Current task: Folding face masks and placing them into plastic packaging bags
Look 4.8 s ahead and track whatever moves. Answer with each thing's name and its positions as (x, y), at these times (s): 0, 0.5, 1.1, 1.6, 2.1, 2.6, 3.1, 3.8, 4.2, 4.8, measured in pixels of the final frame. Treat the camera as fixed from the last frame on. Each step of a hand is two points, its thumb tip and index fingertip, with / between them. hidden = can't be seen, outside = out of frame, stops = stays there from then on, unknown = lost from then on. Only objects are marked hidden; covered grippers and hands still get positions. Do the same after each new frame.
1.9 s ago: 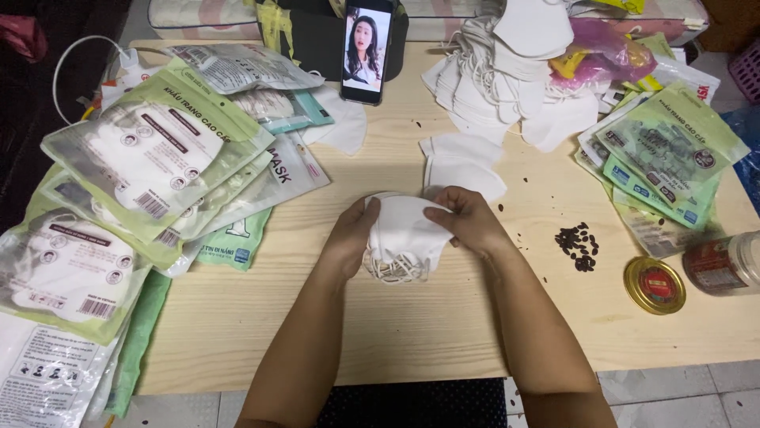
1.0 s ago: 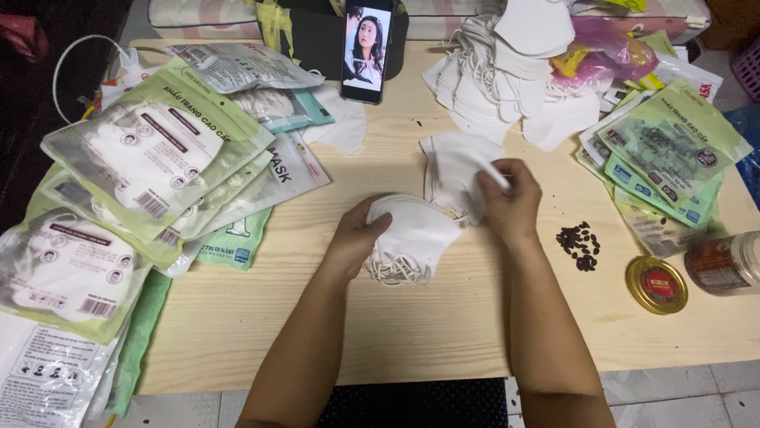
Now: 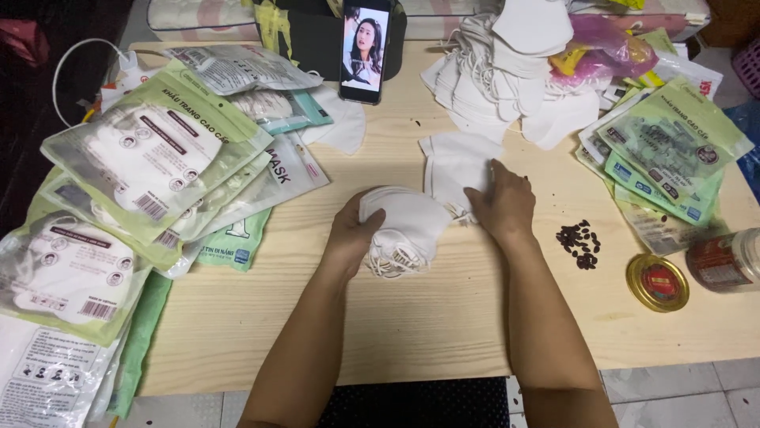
stack of white face masks: (403, 228) (403, 230) (403, 236) (388, 226) (388, 212) (403, 212) (383, 223) (398, 224) (383, 227) (371, 232)
white face mask: (461, 178) (470, 185) (409, 226) hidden hidden hidden hidden hidden hidden hidden
left hand: (384, 210)/(376, 186) (383, 211)/(377, 189) (374, 198)/(377, 188) (366, 205)/(345, 179) (333, 184)/(354, 173) (346, 180)/(379, 192) (350, 181)/(383, 186) (392, 213)/(386, 192) (352, 186)/(364, 192) (361, 168)/(383, 179)
right hand: (470, 192)/(494, 163) (507, 164)/(512, 162) (438, 191)/(439, 185) (422, 232)/(408, 191) (389, 253)/(409, 219) (417, 216)/(416, 195) (411, 220)/(388, 207) (415, 224)/(419, 197) (394, 241)/(404, 212) (412, 218)/(404, 199)

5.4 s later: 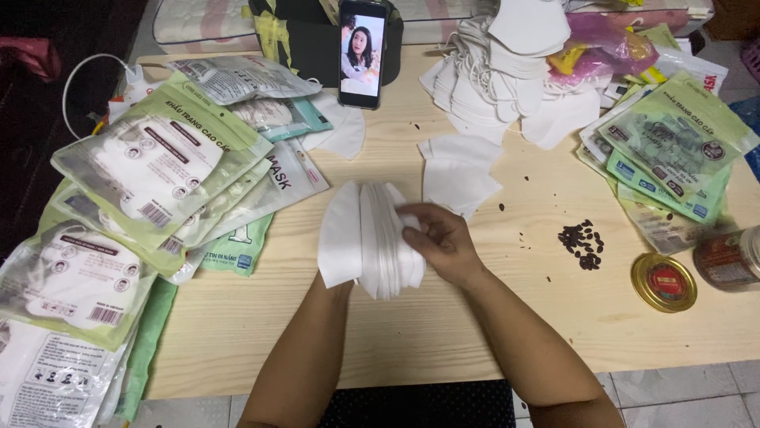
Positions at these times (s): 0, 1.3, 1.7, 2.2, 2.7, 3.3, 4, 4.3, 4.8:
stack of white face masks: (370, 238) (373, 237) (373, 239) (378, 239) (380, 238) (380, 238) (381, 237) (389, 239) (393, 242)
left hand: (361, 172)/(382, 181) (363, 175)/(380, 185) (363, 178)/(379, 186) (364, 185)/(378, 192) (367, 183)/(379, 190) (365, 187)/(376, 194) (367, 190)/(376, 195) (365, 194)/(374, 200) (387, 202)/(382, 202)
right hand: (411, 233)/(406, 210) (409, 223)/(396, 210) (402, 232)/(395, 216) (406, 233)/(396, 219) (406, 227)/(401, 212) (402, 236)/(396, 219) (403, 234)/(397, 212) (406, 227)/(401, 196) (414, 224)/(413, 181)

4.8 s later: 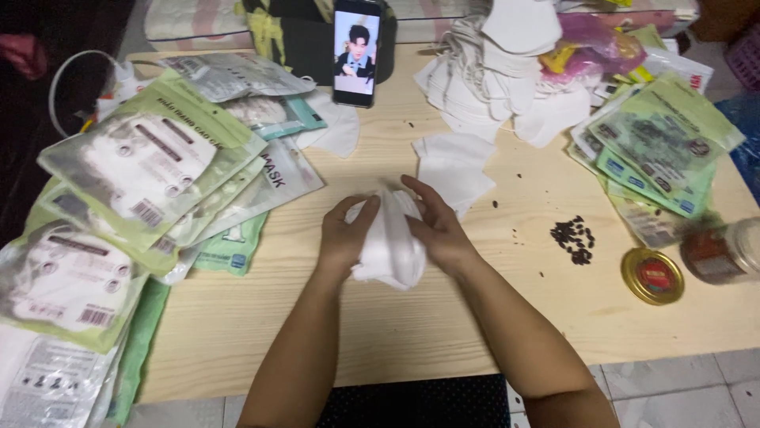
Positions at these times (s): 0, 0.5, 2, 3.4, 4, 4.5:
stack of white face masks: (387, 240) (393, 248) (376, 322) (547, 322) (417, 323) (394, 328)
light green plastic mask bag: (667, 133) (677, 136) (398, 257) (369, 259) (352, 304) (349, 309)
left hand: (380, 200)/(375, 200) (399, 219)/(385, 210) (369, 288)/(349, 270) (409, 288)/(406, 264) (393, 308)/(392, 283) (385, 337)/(386, 319)
right hand: (408, 222)/(407, 179) (589, 163)/(592, 157) (421, 301)/(381, 271) (557, 336)/(561, 312) (430, 324)/(428, 294) (411, 323)/(405, 289)

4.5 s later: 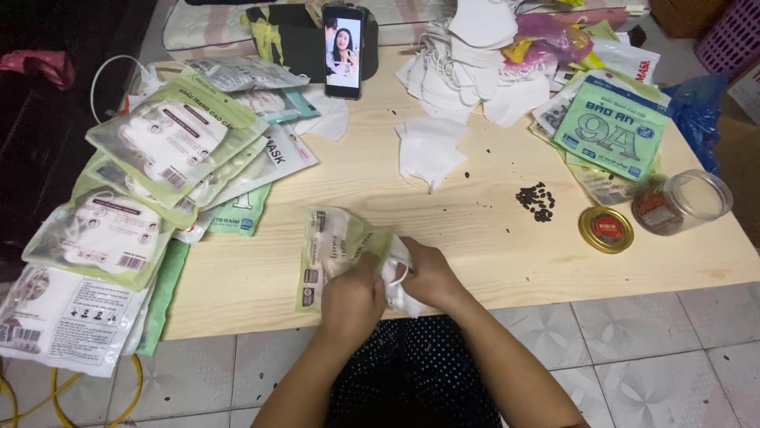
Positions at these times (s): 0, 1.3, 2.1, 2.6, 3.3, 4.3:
stack of white face masks: (382, 271) (337, 305) (259, 315) (268, 302) (249, 273) (235, 267)
light green plastic mask bag: (344, 256) (352, 297) (265, 305) (274, 293) (256, 270) (234, 262)
left hand: (374, 273)/(375, 261) (291, 295)/(261, 260) (235, 314)/(179, 309) (244, 247)/(225, 226) (226, 215)/(235, 216) (366, 170)/(366, 162)
right hand: (396, 265)/(392, 240) (369, 276)/(360, 269) (300, 358)/(270, 311) (330, 314)/(284, 303) (294, 272)/(264, 266) (538, 201)/(535, 195)

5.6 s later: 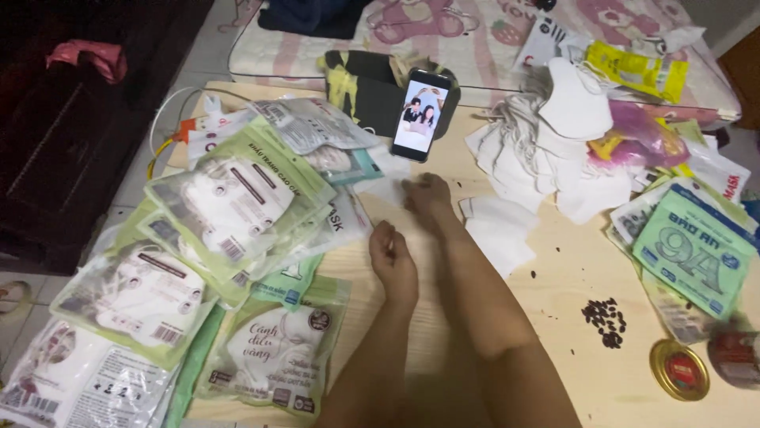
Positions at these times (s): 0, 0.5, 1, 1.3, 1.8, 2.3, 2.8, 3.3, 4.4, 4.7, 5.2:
white face mask: (385, 178) (384, 168) (392, 184) (392, 185) (408, 205) (498, 238) (486, 247) (478, 253) (442, 274) (439, 273) (435, 266)
white face mask: hidden hidden hidden hidden hidden hidden hidden hidden (492, 249) (489, 252) (510, 252)
pile of filled green mask bags: (241, 204) (241, 204) (241, 204) (238, 220) (226, 236) (228, 227) stops
left hand: (397, 236)/(384, 226) (392, 233)/(387, 225) (391, 210)/(363, 206) (345, 172)/(352, 175) (330, 172)/(340, 182) (410, 224)/(409, 219) (424, 247)/(426, 240) (429, 239)/(432, 232) (423, 244)/(430, 242) (420, 245)/(425, 241) (413, 241)/(419, 238)
right hand: (397, 185)/(418, 181) (369, 168)/(387, 169) (382, 175)/(403, 173) (388, 176)/(405, 175) (425, 191)/(426, 190) (526, 221)/(529, 203) (490, 256)/(505, 231) (492, 248)/(500, 241) (492, 256)/(508, 234) (497, 250)/(507, 241) (539, 238)/(544, 232)

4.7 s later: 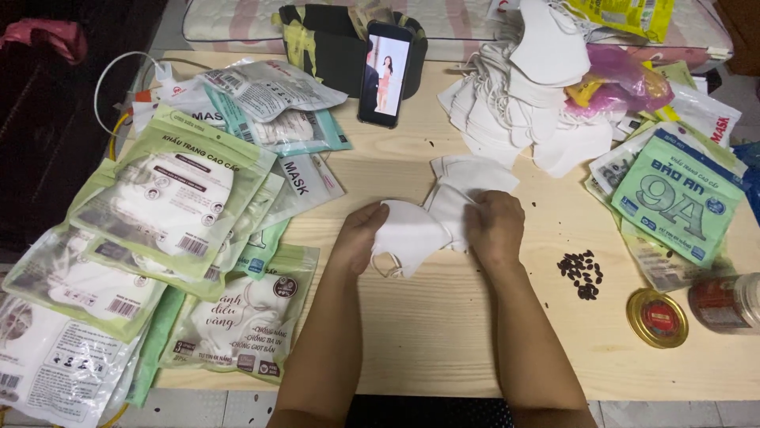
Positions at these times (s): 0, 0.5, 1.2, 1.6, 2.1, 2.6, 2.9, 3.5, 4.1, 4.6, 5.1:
white face mask: (410, 235) (405, 229) (418, 247) (419, 249) (415, 244) (412, 242) (412, 248) (416, 247) (417, 243) stops
white face mask: (461, 212) (480, 209) (429, 243) (425, 247) hidden hidden hidden hidden hidden hidden hidden
white face mask: hidden hidden (474, 189) (474, 189) (468, 200) (489, 192) (434, 236) (419, 243) hidden hidden hidden
left hand: (387, 208)/(394, 204) (380, 203)/(388, 201) (399, 215)/(407, 215) (403, 216)/(410, 216) (398, 212)/(404, 212) (396, 211)/(403, 213) (396, 213)/(403, 212) (404, 217)/(410, 212) (398, 215)/(403, 209) (398, 214)/(405, 207) (396, 211)/(400, 204)
right hand: (469, 209)/(479, 199) (509, 192)/(514, 185) (438, 222)/(440, 212) (440, 217)/(441, 209) (466, 219)/(489, 191) (524, 189)/(526, 188) (448, 218)/(451, 211) (434, 221)/(437, 214) (488, 187)/(505, 169) (482, 190)/(502, 159) (505, 173)/(509, 168)

